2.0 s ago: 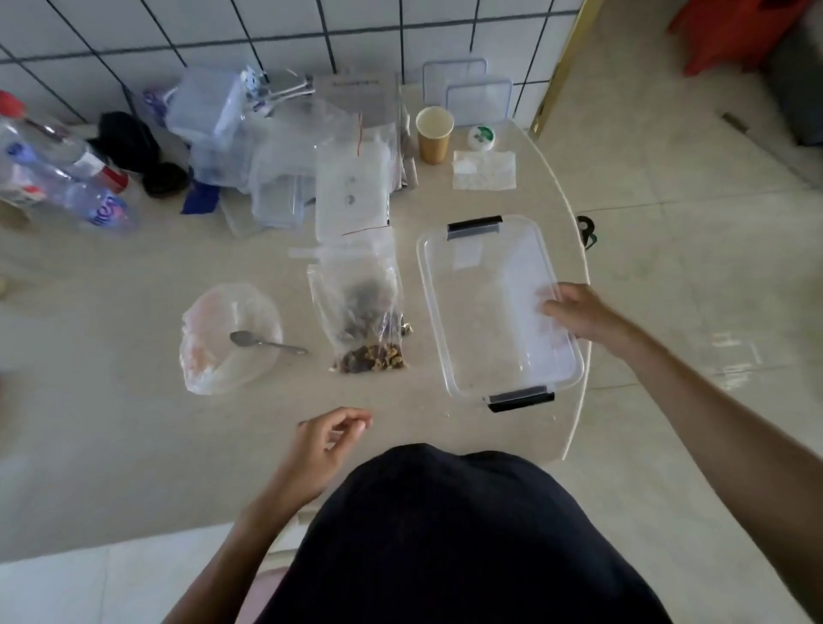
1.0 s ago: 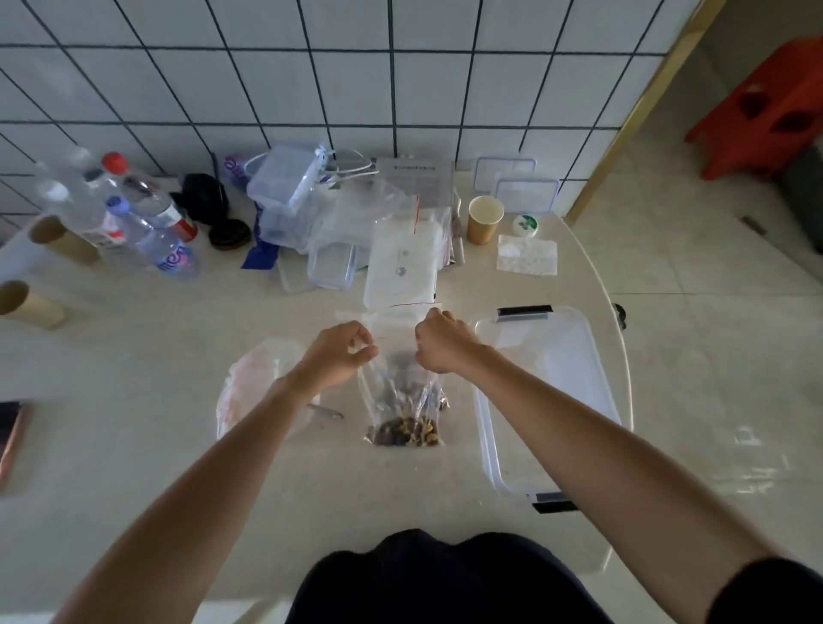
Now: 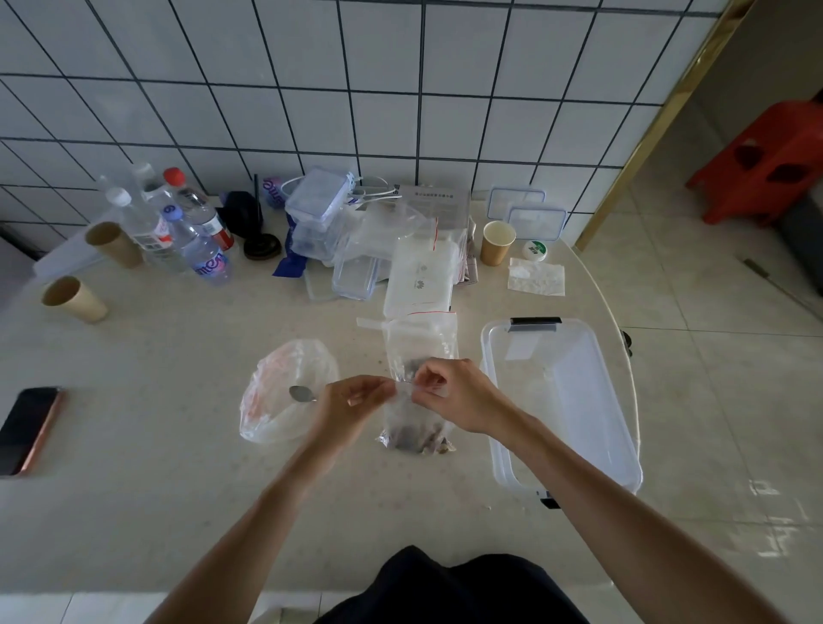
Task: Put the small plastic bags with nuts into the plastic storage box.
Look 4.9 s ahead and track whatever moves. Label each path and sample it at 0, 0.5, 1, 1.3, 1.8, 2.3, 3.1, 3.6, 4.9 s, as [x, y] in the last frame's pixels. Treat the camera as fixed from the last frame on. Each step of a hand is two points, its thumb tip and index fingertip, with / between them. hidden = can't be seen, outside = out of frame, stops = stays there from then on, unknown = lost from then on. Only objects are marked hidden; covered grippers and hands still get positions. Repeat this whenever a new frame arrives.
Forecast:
small zip bag of dark nuts: [411, 419] [412, 422] [411, 421] [411, 423] [416, 425] [416, 421] [417, 440] [409, 427] [409, 427]
small zip bag of mixed nuts: [431, 393] [431, 393] [431, 393] [431, 393] [431, 393] [431, 393] [431, 393] [431, 393] [411, 369]
left hand: [391, 388]/[394, 387] [391, 393]/[392, 392] [395, 391]/[395, 393] [391, 401]/[395, 397] [401, 402]/[403, 398] [386, 401]/[387, 399] [375, 434]/[378, 444] [364, 350]/[379, 375] [394, 377]/[377, 374]
right hand: [414, 396]/[418, 388] [409, 394]/[413, 394] [407, 390]/[411, 394] [407, 392]/[415, 393] [415, 399]/[420, 396] [441, 394]/[448, 395] [459, 435]/[462, 435] [436, 347]/[443, 357] [433, 368]/[437, 358]

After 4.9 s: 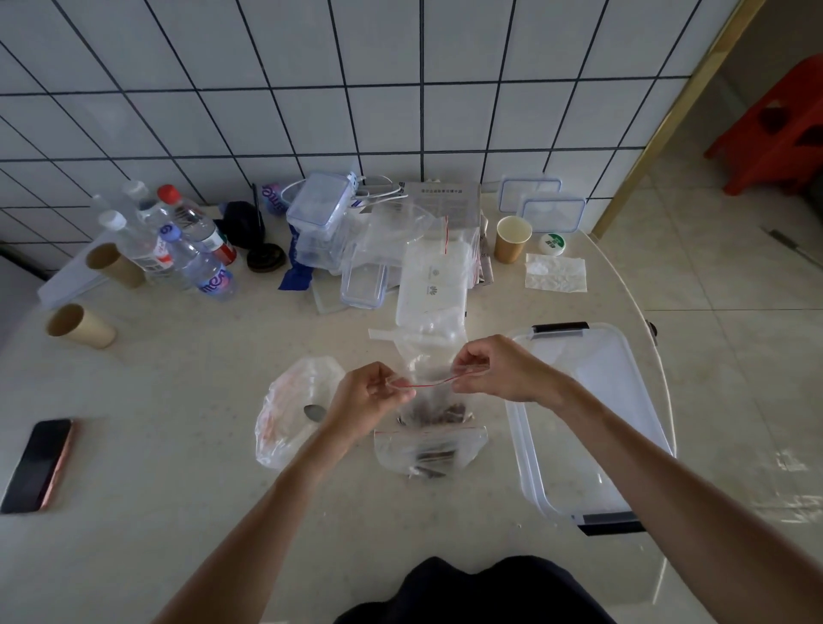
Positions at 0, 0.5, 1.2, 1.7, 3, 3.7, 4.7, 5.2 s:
left hand: [412, 397]/[395, 396] [402, 392]/[397, 386] [405, 386]/[406, 386] [408, 382]/[409, 386] [394, 387]/[397, 393] [382, 400]/[385, 404] [402, 338]/[411, 345] [411, 345]/[408, 347]
right hand: [453, 388]/[458, 375] [434, 387]/[431, 375] [411, 383]/[416, 382] [415, 376]/[415, 379] [441, 379]/[447, 381] [472, 393]/[481, 396] [444, 325]/[454, 321] [456, 359]/[455, 347]

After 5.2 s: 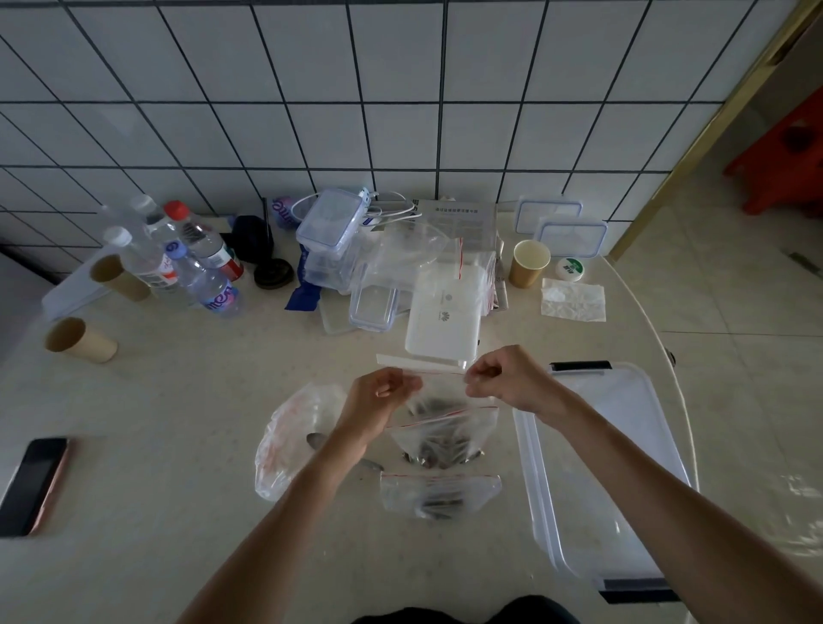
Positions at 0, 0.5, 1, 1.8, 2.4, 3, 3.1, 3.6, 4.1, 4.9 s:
small zip bag of dark nuts: [440, 495] [440, 495] [440, 495] [440, 495] [440, 495] [440, 495] [440, 495] [440, 495] [444, 506] [525, 504]
small zip bag of mixed nuts: [444, 440] [444, 440] [444, 440] [444, 440] [444, 440] [444, 440] [444, 440] [444, 440] [441, 473] [516, 481]
small zip bag of dark nuts: [441, 398] [429, 414] [429, 420] [429, 422] [433, 416] [444, 425] [444, 427] [447, 439] [442, 462] [535, 495]
left hand: [421, 380]/[419, 381] [410, 394]/[410, 391] [412, 396]/[413, 395] [410, 395]/[412, 400] [399, 393]/[399, 398] [397, 404]/[400, 411] [397, 403]/[402, 412] [404, 435]/[412, 437] [423, 523]/[421, 492] [507, 429]/[503, 429]
right hand: [469, 397]/[469, 383] [428, 394]/[432, 393] [413, 393]/[420, 393] [419, 387]/[423, 389] [458, 384]/[467, 390] [483, 395]/[496, 402] [486, 398]/[495, 406] [484, 431]/[484, 427] [475, 506]/[474, 475] [607, 436]/[597, 436]

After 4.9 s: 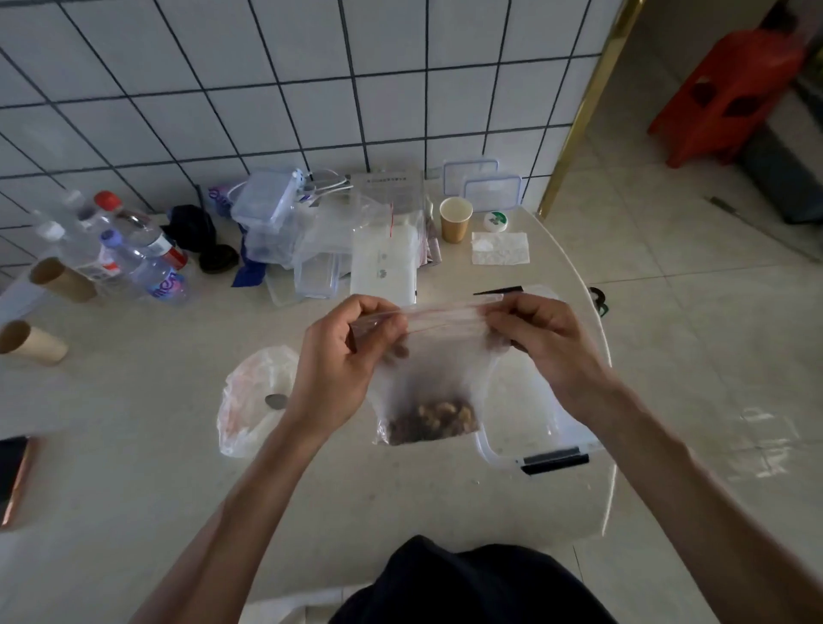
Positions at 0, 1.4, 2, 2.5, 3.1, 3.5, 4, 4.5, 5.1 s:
clear plastic storage box with black latches: [530, 380] [530, 380] [525, 375] [512, 458] [759, 612] outside outside outside hidden
small zip bag of dark nuts: [431, 383] outside stops
small zip bag of mixed nuts: [432, 378] outside stops
small zip bag of dark nuts: [433, 371] [515, 376] stops
left hand: [400, 317]/[397, 318] [510, 337]/[510, 321] [502, 290]/[482, 310] [444, 381]/[430, 395] [685, 485]/[661, 484] outside outside outside unknown
right hand: [490, 319]/[476, 316] [587, 359]/[590, 326] [558, 448]/[559, 450] [597, 516]/[593, 522] outside outside outside outside unknown

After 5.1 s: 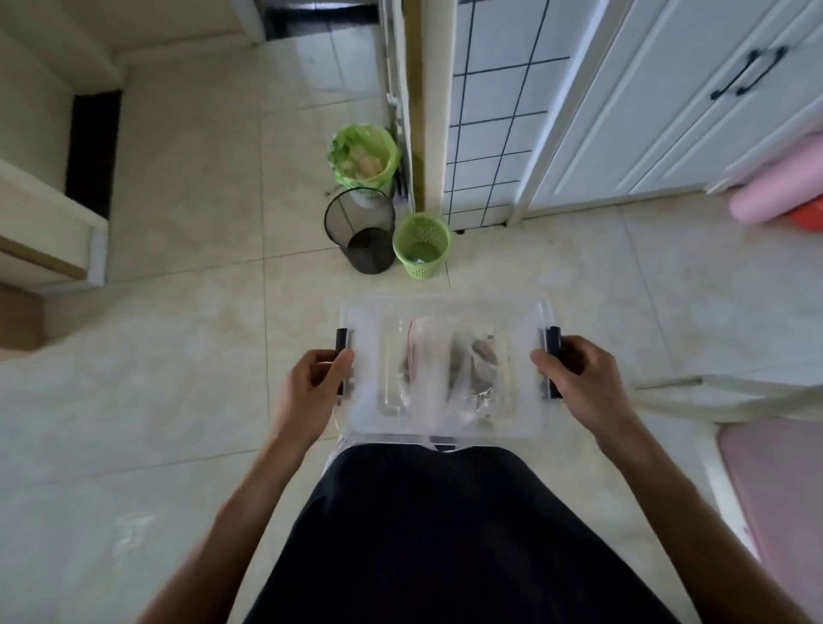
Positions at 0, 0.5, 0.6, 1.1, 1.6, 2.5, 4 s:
clear plastic storage box with black latches: [446, 368] [538, 214] [564, 195] [733, 184] outside outside outside
left hand: [346, 347]/[346, 359] [477, 153]/[464, 172] [513, 123]/[497, 145] [703, 110]/[680, 122] outside outside outside
right hand: [532, 352]/[540, 359] [615, 248]/[619, 254] [633, 243]/[640, 247] [790, 242]/[791, 250] outside outside outside

